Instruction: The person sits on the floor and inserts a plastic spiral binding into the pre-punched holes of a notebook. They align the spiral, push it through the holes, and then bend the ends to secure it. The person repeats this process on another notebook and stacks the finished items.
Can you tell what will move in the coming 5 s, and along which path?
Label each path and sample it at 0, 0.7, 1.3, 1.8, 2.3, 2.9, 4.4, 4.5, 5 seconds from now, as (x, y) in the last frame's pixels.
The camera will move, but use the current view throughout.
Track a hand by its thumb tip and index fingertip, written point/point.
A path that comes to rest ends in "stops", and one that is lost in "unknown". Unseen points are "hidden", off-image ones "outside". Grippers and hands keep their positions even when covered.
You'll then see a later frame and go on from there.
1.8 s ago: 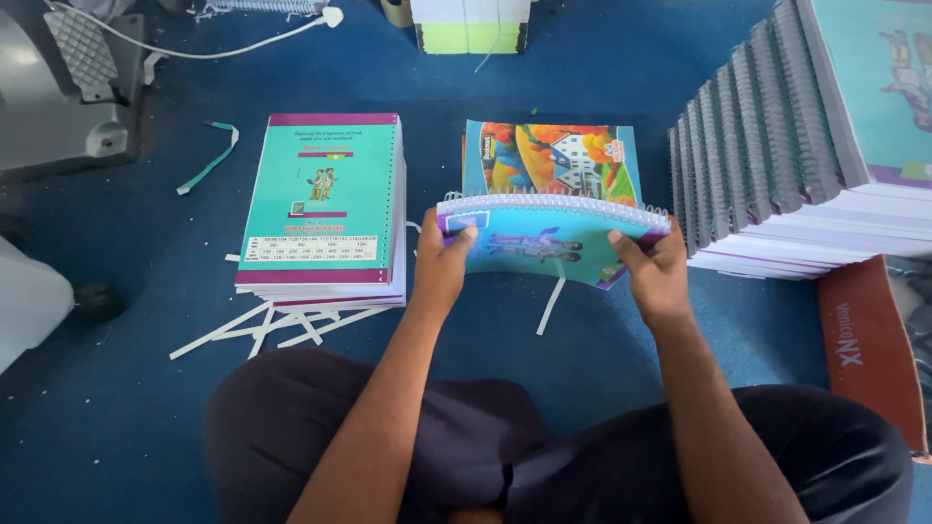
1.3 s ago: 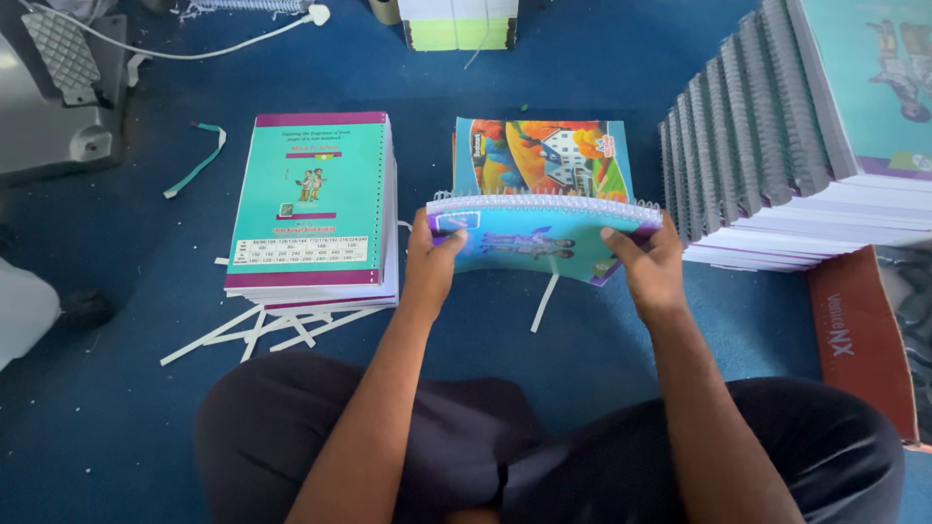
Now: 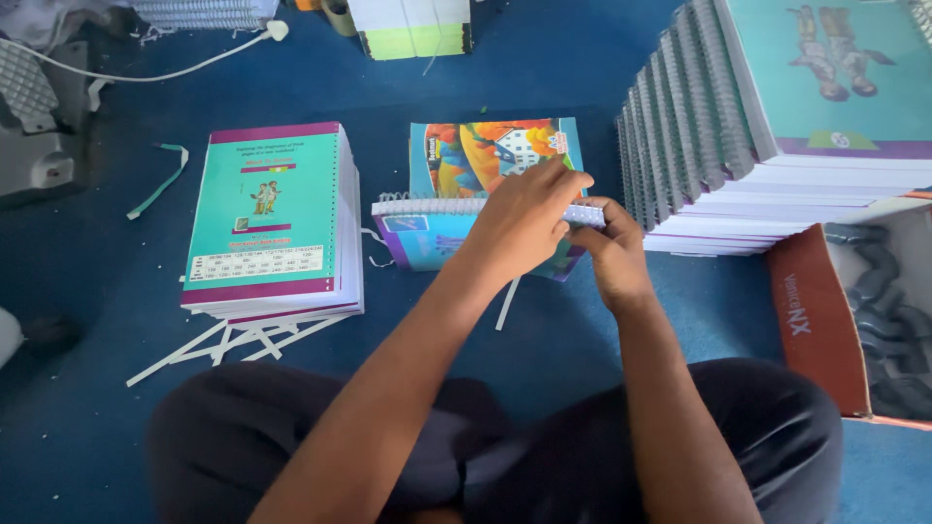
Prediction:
left hand: (566, 224)/(586, 181) (569, 229)/(586, 192) (573, 217)/(594, 180) (584, 216)/(586, 195) (580, 220)/(596, 198) (593, 218)/(597, 201) (591, 208)/(593, 198) (588, 208)/(591, 200) (591, 212)/(598, 197)
right hand: (573, 235)/(572, 210) (576, 238)/(574, 210) (604, 223)/(608, 204) (615, 220)/(604, 212) (623, 212)/(608, 212) (619, 215)/(608, 212) (607, 213)/(599, 213) (609, 211)/(598, 212) (615, 207)/(607, 211)

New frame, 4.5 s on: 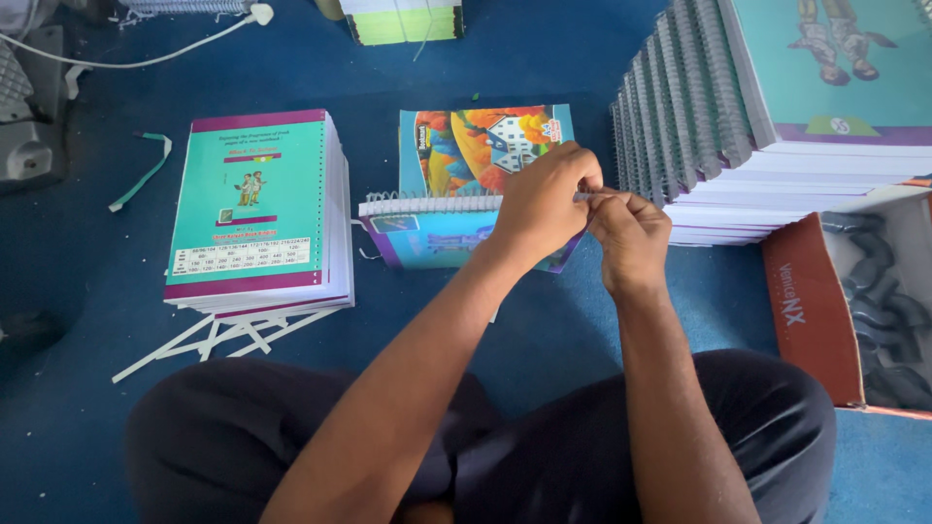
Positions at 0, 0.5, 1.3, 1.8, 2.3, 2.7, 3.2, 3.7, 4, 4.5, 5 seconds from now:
left hand: (583, 194)/(586, 186) (586, 198)/(593, 182) (584, 209)/(594, 204) (591, 202)/(598, 179) (586, 203)/(580, 188) (579, 217)/(583, 165) (396, 226)/(338, 170) (407, 220)/(394, 196) (411, 230)/(395, 205) (412, 231)/(402, 212) (407, 229)/(405, 211)
right hand: (605, 198)/(594, 199) (611, 194)/(603, 198) (618, 196)/(600, 194) (610, 192)/(598, 191) (601, 197)/(603, 193) (596, 216)/(586, 179) (556, 228)/(562, 212) (549, 223)/(553, 206) (548, 237)/(554, 214) (544, 235)/(548, 216) (552, 210)/(554, 193)

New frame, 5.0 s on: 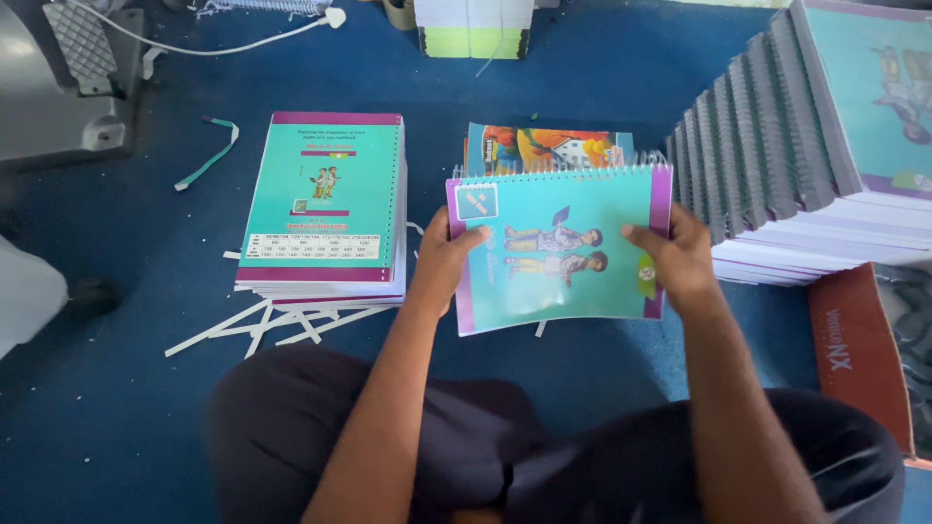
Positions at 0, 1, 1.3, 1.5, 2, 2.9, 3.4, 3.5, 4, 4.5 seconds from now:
teal spiral-bound notebook: (561, 247) (531, 228) (538, 226) (538, 224) (559, 232) (611, 211) (921, 65) outside outside outside
left hand: (482, 235)/(479, 216) (483, 250)/(471, 245) (494, 259)/(483, 260) (502, 261)/(487, 262) (430, 267)/(477, 260) (549, 237)/(538, 226) (828, 84)/(796, 91) (904, 64)/(869, 71) outside/(916, 95) outside/(867, 97)
right hand: (626, 230)/(629, 213) (588, 167)/(613, 124) (628, 242)/(653, 238) (604, 259)/(606, 265) (620, 274)/(608, 270) (686, 251)/(679, 233) outside outside outside outside

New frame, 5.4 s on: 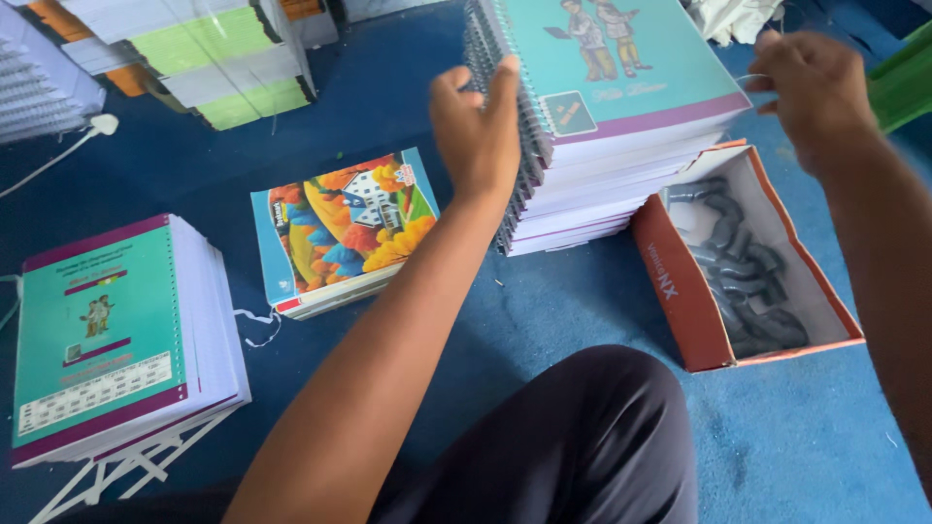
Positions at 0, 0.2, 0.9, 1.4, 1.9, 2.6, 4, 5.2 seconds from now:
clear plastic spiral coil: hidden hidden hidden (680, 206) (522, 249) (316, 321) (304, 315) (306, 335)
left hand: (510, 62)/(462, 70) (517, 107)/(493, 95) (494, 176)/(480, 155) (433, 225)/(420, 208) (305, 290)/(301, 277) (309, 336)/(315, 303) (284, 330)/(294, 313) (268, 355)/(305, 335)
right hand: (766, 41)/(755, 58) (761, 136)/(752, 143) (710, 260)/(709, 269) (715, 206)/(723, 207) (534, 245)/(545, 232) (323, 308)/(332, 313) (354, 284)/(355, 289) (394, 264)/(406, 278)

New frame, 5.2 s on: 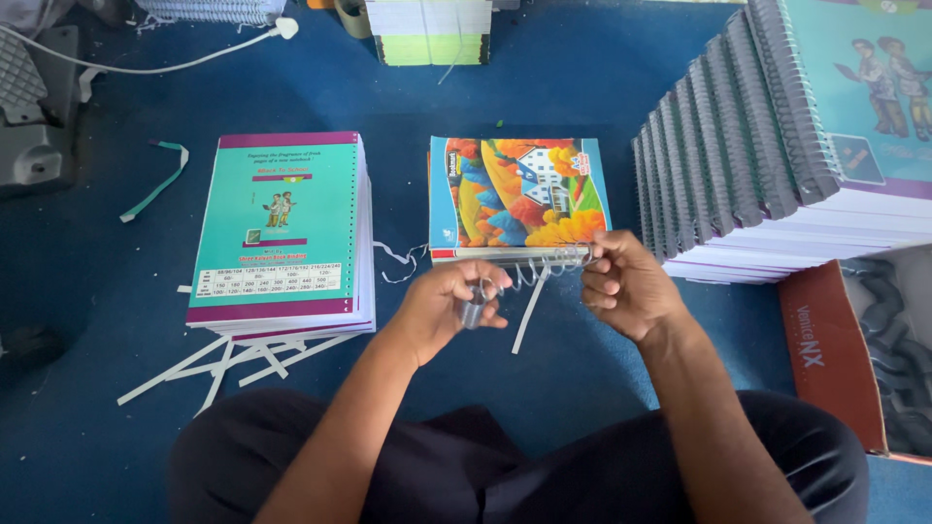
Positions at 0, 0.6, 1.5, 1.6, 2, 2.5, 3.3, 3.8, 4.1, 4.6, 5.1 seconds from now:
clear plastic spiral coil: (498, 281) (493, 279) (397, 249) (392, 246) (358, 240) (397, 246) (491, 267) (495, 275) (476, 266) (392, 239) (336, 233)
left hand: (466, 289)/(503, 281) (490, 262)/(491, 271) (373, 226)/(371, 235) (368, 223)/(365, 232) (324, 215)/(325, 224) (385, 219)/(388, 223) (487, 256)/(495, 257) (495, 261)/(504, 266) (476, 248)/(483, 254) (372, 211)/(376, 214) (292, 210)/(301, 209)
right hand: (601, 237)/(607, 254) (561, 251)/(568, 259) (656, 210)/(654, 219) (662, 209)/(660, 218) (674, 209)/(671, 217) (653, 212)/(650, 220) (563, 239)/(562, 245) (544, 253)/(539, 254) (602, 232)/(596, 240) (677, 221)/(679, 233) (688, 225)/(687, 235)

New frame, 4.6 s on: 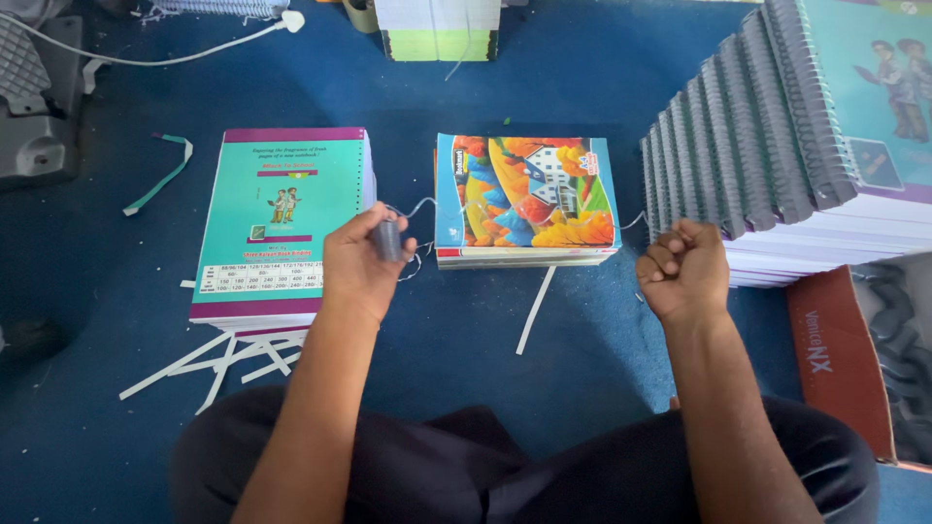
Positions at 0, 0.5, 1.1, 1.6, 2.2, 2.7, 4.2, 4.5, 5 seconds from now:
clear plastic spiral coil: (396, 236) (340, 229) (450, 262) (498, 277) (501, 281) (510, 278) (449, 266) (414, 250) (337, 237)
left hand: (376, 207)/(380, 211) (295, 206)/(305, 204) (457, 241)/(462, 245) (498, 262)/(504, 276) (507, 270)/(512, 269) (522, 289)/(522, 268) (437, 241)/(446, 251) (388, 224)/(391, 240) (294, 215)/(300, 220)
right hand: (684, 221)/(685, 233) (694, 226)/(693, 235) (642, 221)/(646, 234) (581, 237)/(585, 226) (528, 270)/(523, 258) (534, 266)/(532, 262) (606, 231)/(600, 237) (649, 219)/(643, 232) (679, 217)/(673, 226)

